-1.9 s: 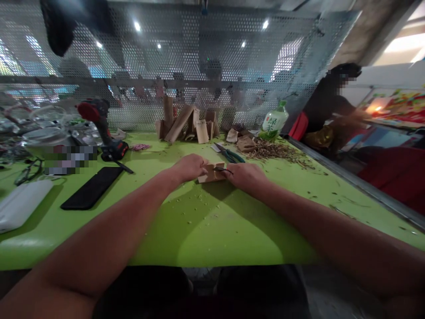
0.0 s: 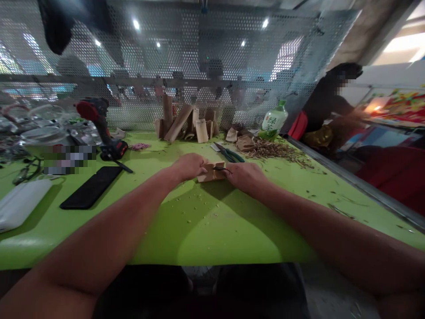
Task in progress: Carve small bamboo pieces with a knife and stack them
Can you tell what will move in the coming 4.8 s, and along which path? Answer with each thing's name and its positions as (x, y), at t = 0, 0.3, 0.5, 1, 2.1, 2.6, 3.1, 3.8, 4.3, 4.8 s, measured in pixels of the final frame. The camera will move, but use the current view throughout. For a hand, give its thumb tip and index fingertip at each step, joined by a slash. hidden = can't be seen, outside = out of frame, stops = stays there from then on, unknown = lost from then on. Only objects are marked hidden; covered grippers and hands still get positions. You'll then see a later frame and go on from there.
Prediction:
small curved bamboo piece: (211, 174) (210, 173) (210, 173) (210, 173) (210, 173) (210, 173) (211, 173) (207, 165) (205, 170) (204, 169)
small carving knife: (224, 170) (223, 170) (223, 172) (225, 167) (223, 168) (223, 170) (225, 167) (229, 159) (221, 169) (218, 172)
left hand: (205, 172)/(202, 172) (205, 172)/(202, 171) (205, 172)/(202, 171) (204, 171)/(202, 172) (204, 171)/(202, 172) (205, 172)/(201, 172) (206, 171)/(201, 172) (203, 154)/(206, 150) (211, 157)/(214, 156) (211, 150)/(213, 158)
right hand: (224, 170)/(228, 175) (223, 171)/(227, 176) (224, 174)/(229, 179) (222, 168)/(230, 172) (223, 168)/(229, 172) (222, 170)/(227, 176) (224, 169)/(231, 173) (227, 161)/(234, 167) (217, 171)/(225, 176) (214, 173)/(221, 177)

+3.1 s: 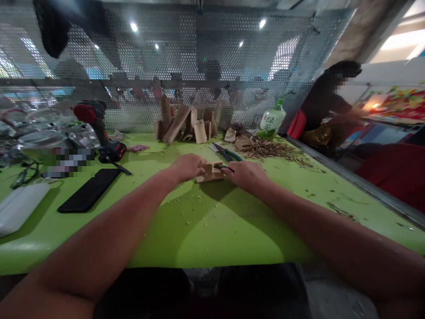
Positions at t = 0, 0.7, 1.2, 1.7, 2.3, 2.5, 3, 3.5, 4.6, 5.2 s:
small curved bamboo piece: (209, 174) (205, 165) (203, 170) (202, 169) (202, 171) stops
small carving knife: (224, 167) (228, 159) (219, 170) (216, 172) (210, 176) (211, 176) (209, 177) (211, 173) (208, 177) (210, 173)
left hand: (204, 172)/(199, 172) (201, 155)/(204, 150) (209, 157)/(212, 156) (209, 150)/(211, 158) (207, 154)/(211, 157) (207, 154)/(211, 157) (205, 154)/(209, 157) stops
right hand: (222, 169)/(230, 173) (225, 161)/(232, 167) (216, 171)/(223, 176) (212, 174)/(220, 177) (215, 178)/(216, 185) (217, 178)/(216, 184) (214, 179)/(215, 187) (219, 178)/(216, 180) (209, 180)/(215, 186) (214, 178)/(215, 180)

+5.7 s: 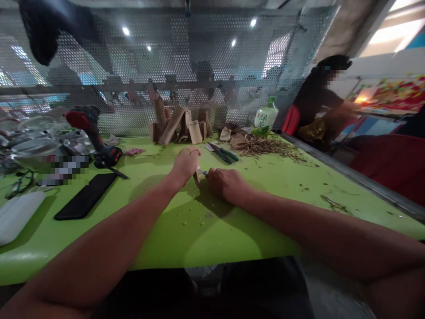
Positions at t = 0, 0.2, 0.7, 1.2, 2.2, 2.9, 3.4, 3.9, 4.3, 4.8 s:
small curved bamboo piece: (197, 174) (196, 174) (197, 172) (198, 171) (201, 168) (201, 163) (205, 164) stops
small carving knife: (206, 173) (206, 173) (207, 173) (216, 167) (210, 170) (211, 165) (210, 176) (213, 164) (211, 166) (216, 166)
left hand: (197, 155)/(200, 157) (196, 154)/(200, 157) (199, 153)/(202, 158) (202, 154)/(204, 159) (208, 159)/(211, 156) (204, 158)/(206, 157) stops
right hand: (210, 177)/(212, 179) (211, 177)/(213, 179) (209, 178)/(213, 178) (216, 167)/(222, 174) (207, 170)/(213, 175) (212, 166)/(219, 172) (210, 179)/(214, 183) (215, 162)/(220, 170) (213, 167)/(218, 173) (214, 167)/(219, 175)

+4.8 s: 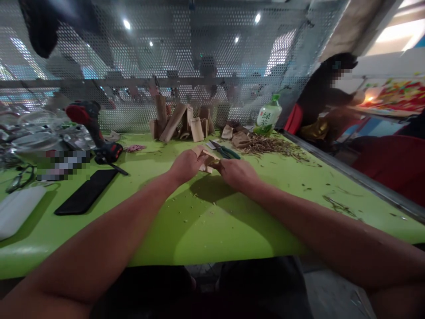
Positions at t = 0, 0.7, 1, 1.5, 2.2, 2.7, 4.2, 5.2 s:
small carving knife: (216, 164) (212, 165) (212, 174) (215, 163) (213, 172) (214, 164) (212, 174) (212, 164)

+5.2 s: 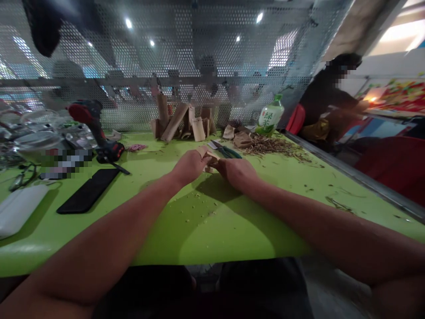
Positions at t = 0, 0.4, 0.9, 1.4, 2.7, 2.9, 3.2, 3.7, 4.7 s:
small carving knife: (214, 164) (213, 174) (215, 164) (215, 168) (213, 171) (216, 164) (215, 166) (217, 166) (214, 178)
right hand: (214, 165)/(220, 171) (210, 175)/(218, 179) (214, 165)/(219, 170) (213, 167)/(222, 176) (213, 170)/(219, 175) (215, 165)/(221, 170) (216, 167)/(223, 173) (214, 165)/(222, 172) (210, 175)/(218, 179)

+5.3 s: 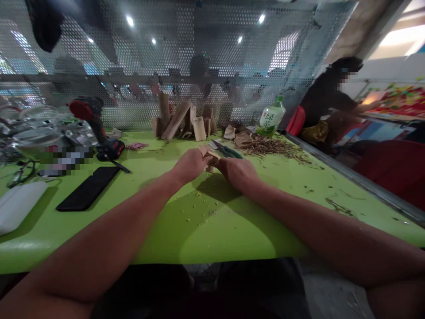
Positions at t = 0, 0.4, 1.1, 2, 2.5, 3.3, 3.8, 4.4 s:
small curved bamboo piece: (210, 159) (209, 159) (204, 160) (209, 170) stops
small carving knife: (216, 162) (215, 164) (226, 162) (218, 163) (217, 164) stops
left hand: (211, 158)/(212, 158) (211, 157)/(212, 157) (201, 155)/(200, 155) (205, 166)/(208, 165) stops
right hand: (214, 164)/(220, 170) (216, 165)/(222, 175) (221, 165)/(228, 166) (223, 167)/(226, 171) (221, 169)/(223, 174) (221, 165)/(225, 172) (221, 171)/(225, 176) (221, 169)/(225, 172)

